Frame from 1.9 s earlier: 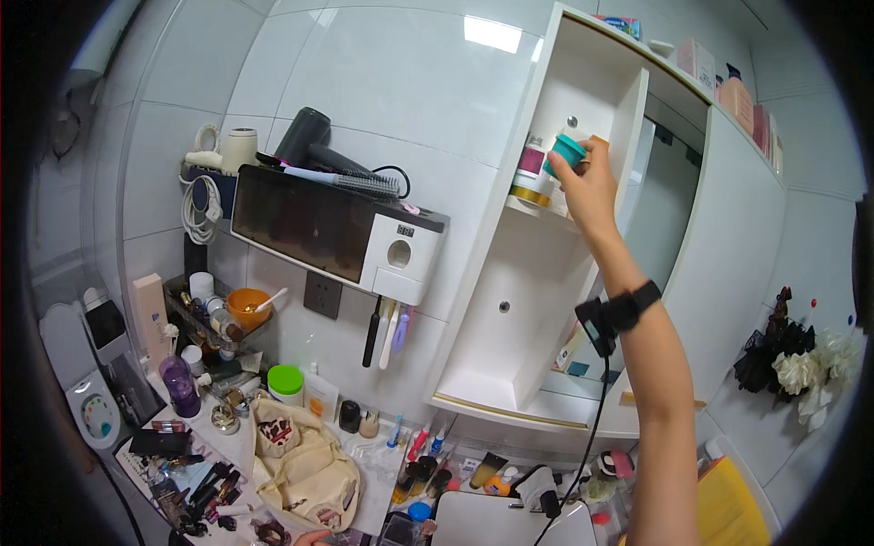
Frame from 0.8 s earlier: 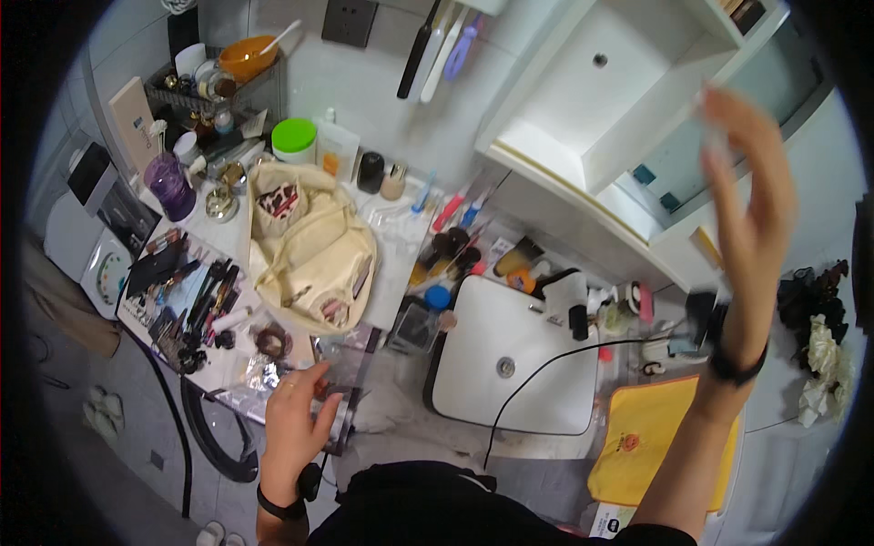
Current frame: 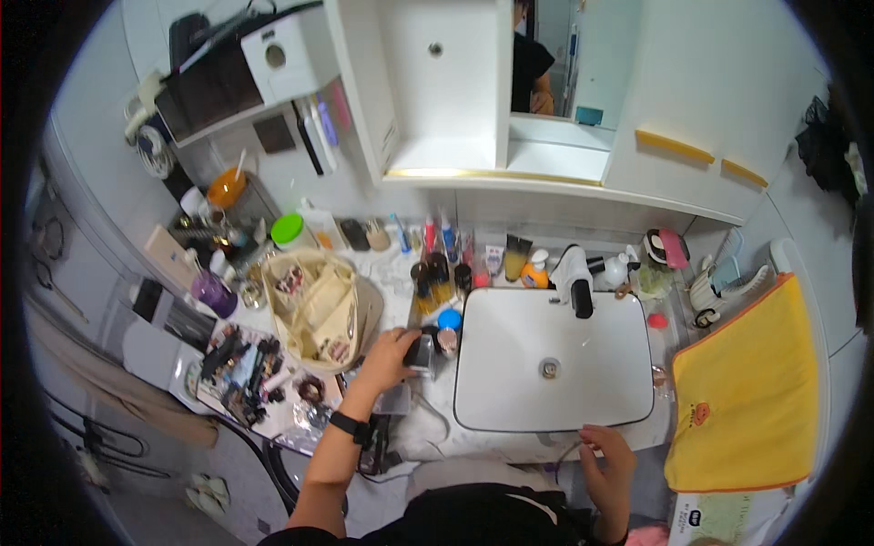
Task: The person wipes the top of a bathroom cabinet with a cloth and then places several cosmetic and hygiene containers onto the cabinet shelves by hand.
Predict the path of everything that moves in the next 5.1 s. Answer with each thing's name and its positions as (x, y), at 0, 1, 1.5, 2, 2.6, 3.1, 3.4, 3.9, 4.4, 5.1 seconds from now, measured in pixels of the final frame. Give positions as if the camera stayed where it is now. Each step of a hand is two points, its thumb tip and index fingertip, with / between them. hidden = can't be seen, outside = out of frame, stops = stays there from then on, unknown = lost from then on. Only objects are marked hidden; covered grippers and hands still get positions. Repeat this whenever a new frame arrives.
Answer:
clear box of black hair accessories: (419, 354) (461, 148) (462, 146) (480, 143) stops
clear box of black hair ties: hidden (440, 373) (440, 373) (435, 361) (414, 351) (458, 146) (461, 108) (460, 107) (478, 110) (478, 110)
clear box of black hair pins: hidden hidden hidden hidden (444, 369) (444, 369) (444, 369) (444, 369) (444, 369) (419, 362)
left hand: (414, 373)/(419, 333) (446, 160)/(449, 128) (455, 157)/(430, 121) (434, 379)/(425, 337) (408, 368)/(402, 331) (438, 179)/(401, 115) (454, 123)/(434, 82) (468, 129)/(437, 84) (456, 211)/(426, 173) (436, 381)/(410, 369)
right hand: (585, 448)/(587, 435) (624, 444)/(624, 431) (622, 430)/(620, 417) (624, 431)/(623, 421) (619, 434)/(620, 423) (618, 427)/(617, 416) (629, 431)/(628, 419) (634, 423)/(633, 412) (635, 422)/(633, 411) (624, 420)/(624, 408)

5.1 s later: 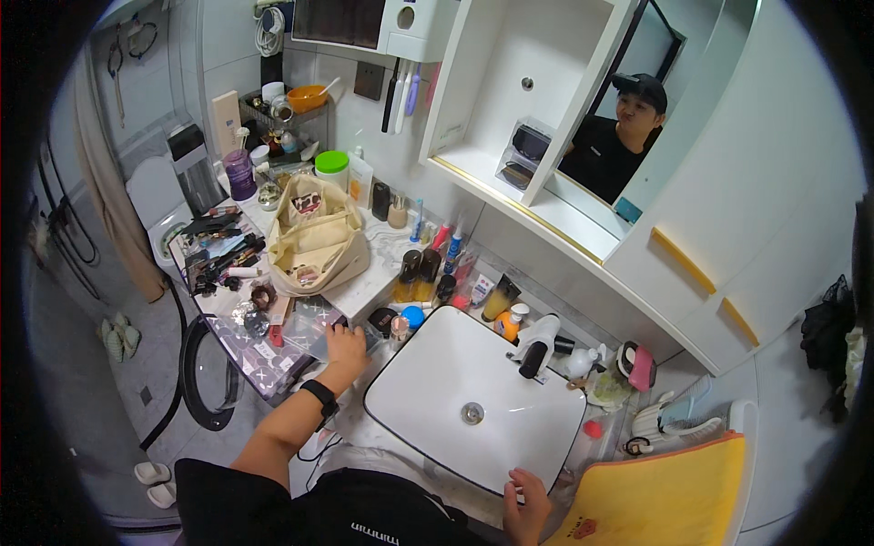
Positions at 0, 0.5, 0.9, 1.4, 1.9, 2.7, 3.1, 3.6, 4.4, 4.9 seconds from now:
clear box of black hair accessories: (515, 171) (515, 171) (515, 171) (515, 171) (515, 171) (515, 171) (515, 171) (522, 174) (514, 182) (493, 95)
clear box of black hair ties: (529, 142) (529, 142) (529, 142) (529, 142) (529, 142) (519, 130) (470, 152) (460, 151) stops
clear box of black hair pins: (366, 334) (373, 333) (386, 295) (529, 106) (543, 119) (524, 110) (477, 130) (470, 127) stops
left hand: (369, 360)/(355, 336) (372, 354)/(361, 327) (394, 312)/(372, 284) (540, 119)/(513, 89) (538, 151)/(544, 95) (531, 142)/(520, 85) (480, 162)/(471, 104) (516, 183)/(525, 149) (516, 193)/(514, 159) (498, 103)/(490, 67)

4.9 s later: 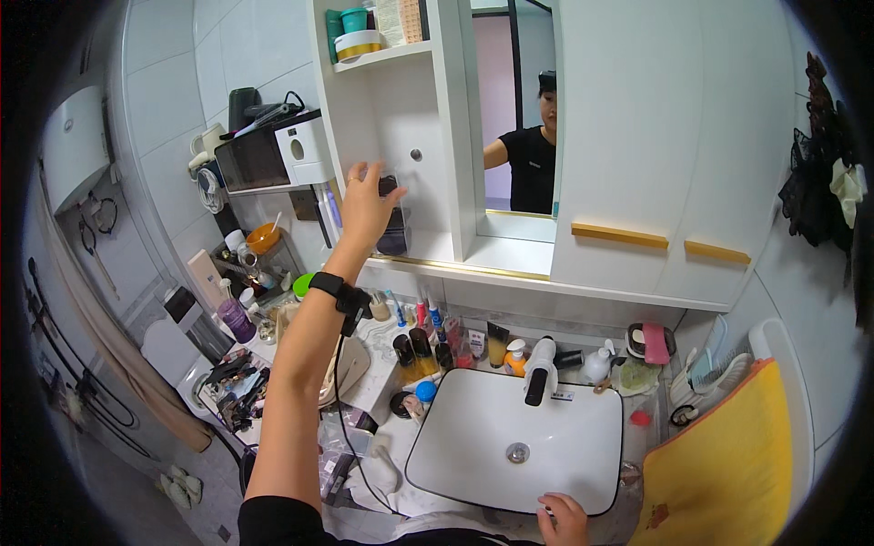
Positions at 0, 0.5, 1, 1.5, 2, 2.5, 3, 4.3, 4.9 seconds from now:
clear box of black hair accessories: (388, 186) (385, 187) (429, 180) stops
clear box of black hair ties: (392, 242) (396, 244) (435, 236) stops
clear box of black hair pins: (395, 218) (390, 219) (433, 213) stops
left hand: (400, 187)/(379, 160) (411, 246)/(361, 212) (444, 246)/(397, 208) (441, 237)/(427, 216) (418, 211)/(413, 202) (411, 208)/(409, 205) (424, 210)/(420, 211) (438, 220)/(414, 185) (426, 187)/(428, 154)
right hand: (546, 512)/(545, 500) (546, 515)/(545, 503) (544, 516)/(545, 504) (538, 520)/(540, 508) outside outside outside outside/(559, 532) (564, 542)/(553, 522)

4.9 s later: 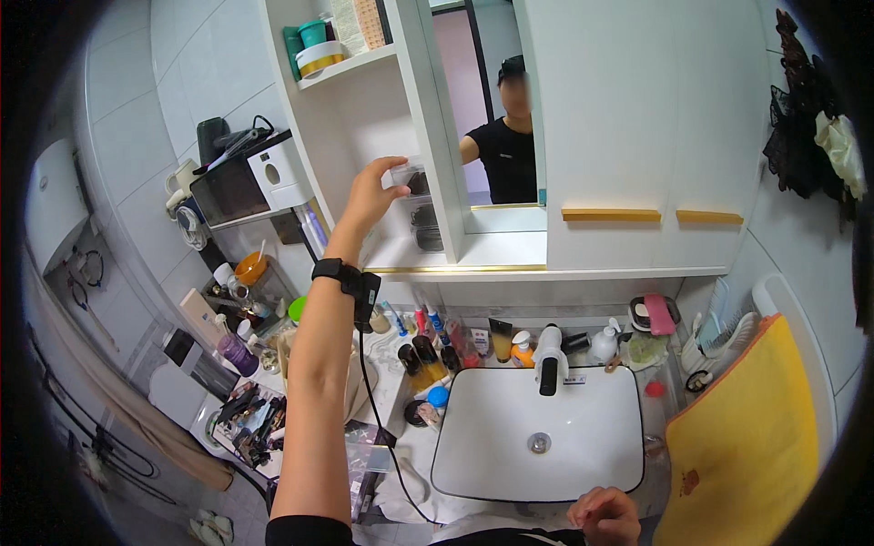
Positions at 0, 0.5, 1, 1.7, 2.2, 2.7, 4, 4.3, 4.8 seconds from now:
left hand: (406, 192)/(404, 158) (409, 190)/(404, 158) (401, 199)/(380, 162) (362, 521)/(340, 503) (359, 524)/(346, 505) (334, 528)/(320, 506) (326, 516)/(314, 495) stops
right hand: (603, 527)/(588, 510) (605, 536)/(588, 518) (615, 529)/(602, 512) (490, 467)/(487, 454) (437, 284)/(429, 242) (421, 261)/(434, 224) (434, 263)/(448, 231) (409, 263)/(434, 246) (407, 205)/(408, 185)

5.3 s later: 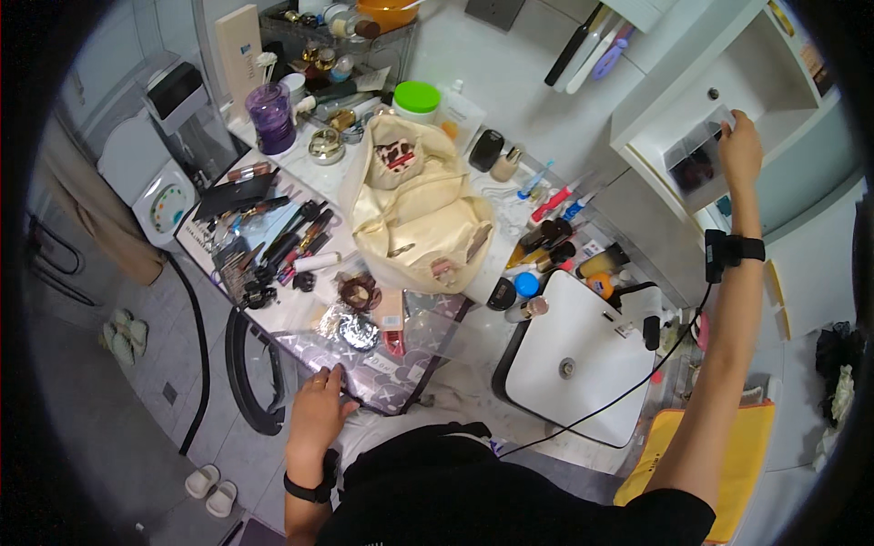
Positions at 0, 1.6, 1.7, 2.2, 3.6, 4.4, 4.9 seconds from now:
flat translucent plastic case: (440, 336) (534, 297) (643, 244) (685, 132) stops
black hair loop tool in clear sleeve: (422, 324) (422, 324) (422, 324) (422, 324) (422, 324) (418, 307) (443, 332)
left hand: (354, 407)/(335, 369) (361, 410)/(338, 387) (359, 409)/(335, 389) (359, 405)/(341, 390) (350, 339)/(330, 300) (337, 365)/(318, 338) (337, 376)/(323, 345)
right hand: (724, 122)/(735, 111) (511, 346)/(542, 289) (604, 267)/(644, 233) (661, 139)/(700, 117) (459, 390)/(460, 353) (413, 315)/(429, 310) (475, 347)/(484, 355)

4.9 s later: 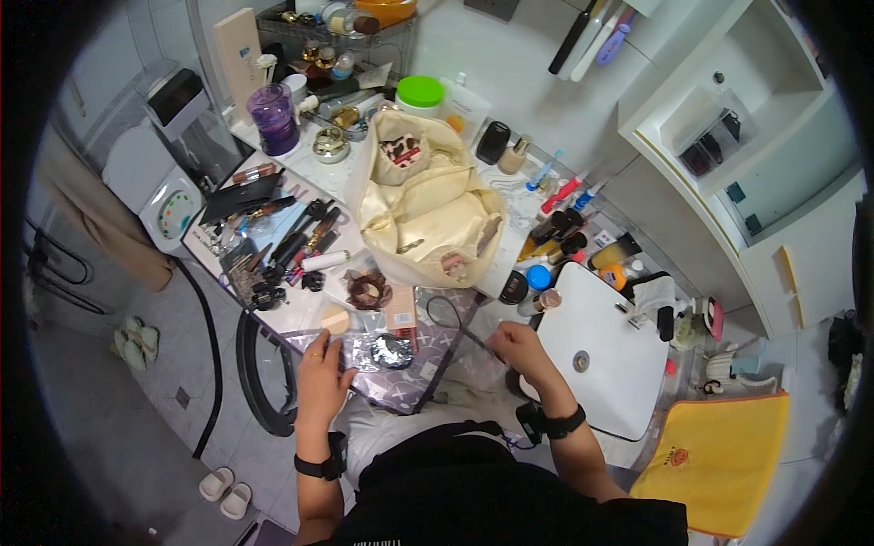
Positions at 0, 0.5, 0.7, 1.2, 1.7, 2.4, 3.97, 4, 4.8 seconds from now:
black hair loop tool in clear sleeve: (457, 325) (423, 376) (424, 367) (757, 134) (698, 101) (743, 99) (719, 115) (716, 114) (706, 111)
left hand: (351, 372)/(337, 342) (409, 402)/(405, 374) (426, 391)/(425, 385) (374, 380)/(363, 354) (363, 383)/(349, 354) (361, 386)/(347, 355) (350, 394)/(333, 361) (349, 394)/(333, 362) (365, 390)/(343, 357)
right hand: (490, 339)/(499, 347) (449, 404)/(443, 388) (445, 390)/(446, 372) (723, 147)/(721, 154) (676, 106)/(703, 106) (721, 140)/(720, 150) (694, 138)/(696, 152) (691, 139)/(694, 153) (521, 289)/(524, 283)

